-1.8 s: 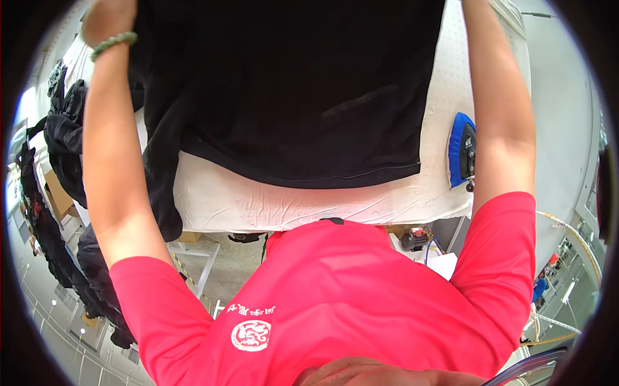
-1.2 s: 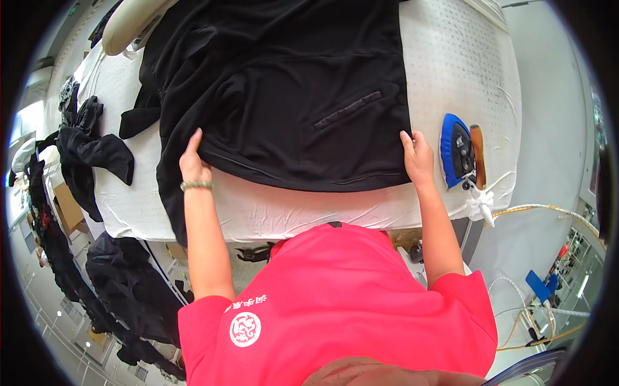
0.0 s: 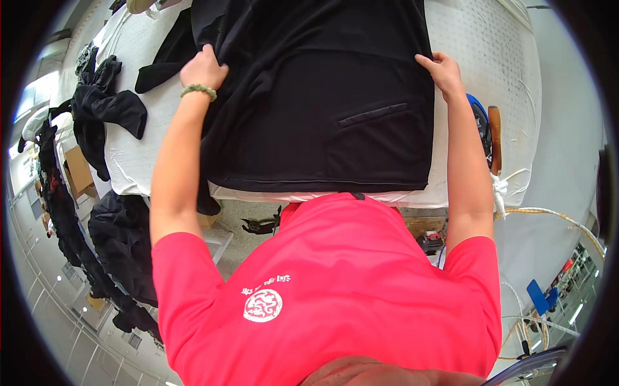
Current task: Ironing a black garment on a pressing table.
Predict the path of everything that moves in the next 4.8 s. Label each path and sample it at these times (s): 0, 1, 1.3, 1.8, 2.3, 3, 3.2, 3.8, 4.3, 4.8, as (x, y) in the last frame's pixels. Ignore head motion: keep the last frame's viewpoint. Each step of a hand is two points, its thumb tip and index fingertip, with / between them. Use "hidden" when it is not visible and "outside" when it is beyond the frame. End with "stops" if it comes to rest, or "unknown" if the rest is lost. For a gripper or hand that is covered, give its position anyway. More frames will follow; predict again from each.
black garment with a welt pocket: (305, 92) (325, 77) (319, 79) (314, 72) (320, 68) (315, 55) (311, 62) (311, 67) (312, 74) (310, 69)
left hand: (218, 59)/(201, 50) (279, 79)/(281, 55) (430, 91)/(414, 81) (401, 80)/(390, 58) (399, 88)/(399, 65) (417, 61)/(407, 63) (422, 60)/(412, 62) (421, 62)/(413, 62) (374, 81)/(378, 59) (360, 74)/(366, 53)
right hand: (423, 51)/(431, 53) (425, 71)/(431, 73) (441, 63)/(433, 63) (414, 12)/(400, 6) (433, 67)/(432, 70) (387, 28)/(375, 18) (382, 68)/(375, 63) (383, 58)/(402, 57) (421, 100)/(407, 103) (427, 61)/(428, 60)

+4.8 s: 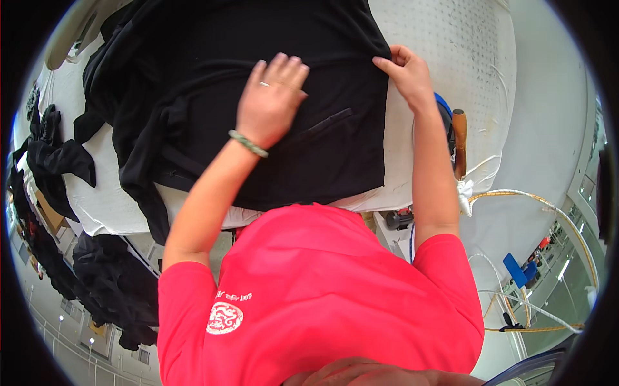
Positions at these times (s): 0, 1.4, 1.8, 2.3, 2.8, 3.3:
black garment with a welt pocket: (237, 92) (246, 110) (249, 118) (239, 111) (250, 119) (254, 115)
left hand: (294, 86)/(298, 62) (198, 194)/(194, 187) (221, 203)/(218, 195) (352, 93)/(352, 58) (219, 97)/(208, 69) (253, 74)/(243, 42)
right hand: (377, 56)/(379, 53) (371, 148)/(380, 148) (385, 139)/(393, 143) (360, 31)/(382, 11) (330, 62)/(349, 29) (301, 67)/(311, 34)

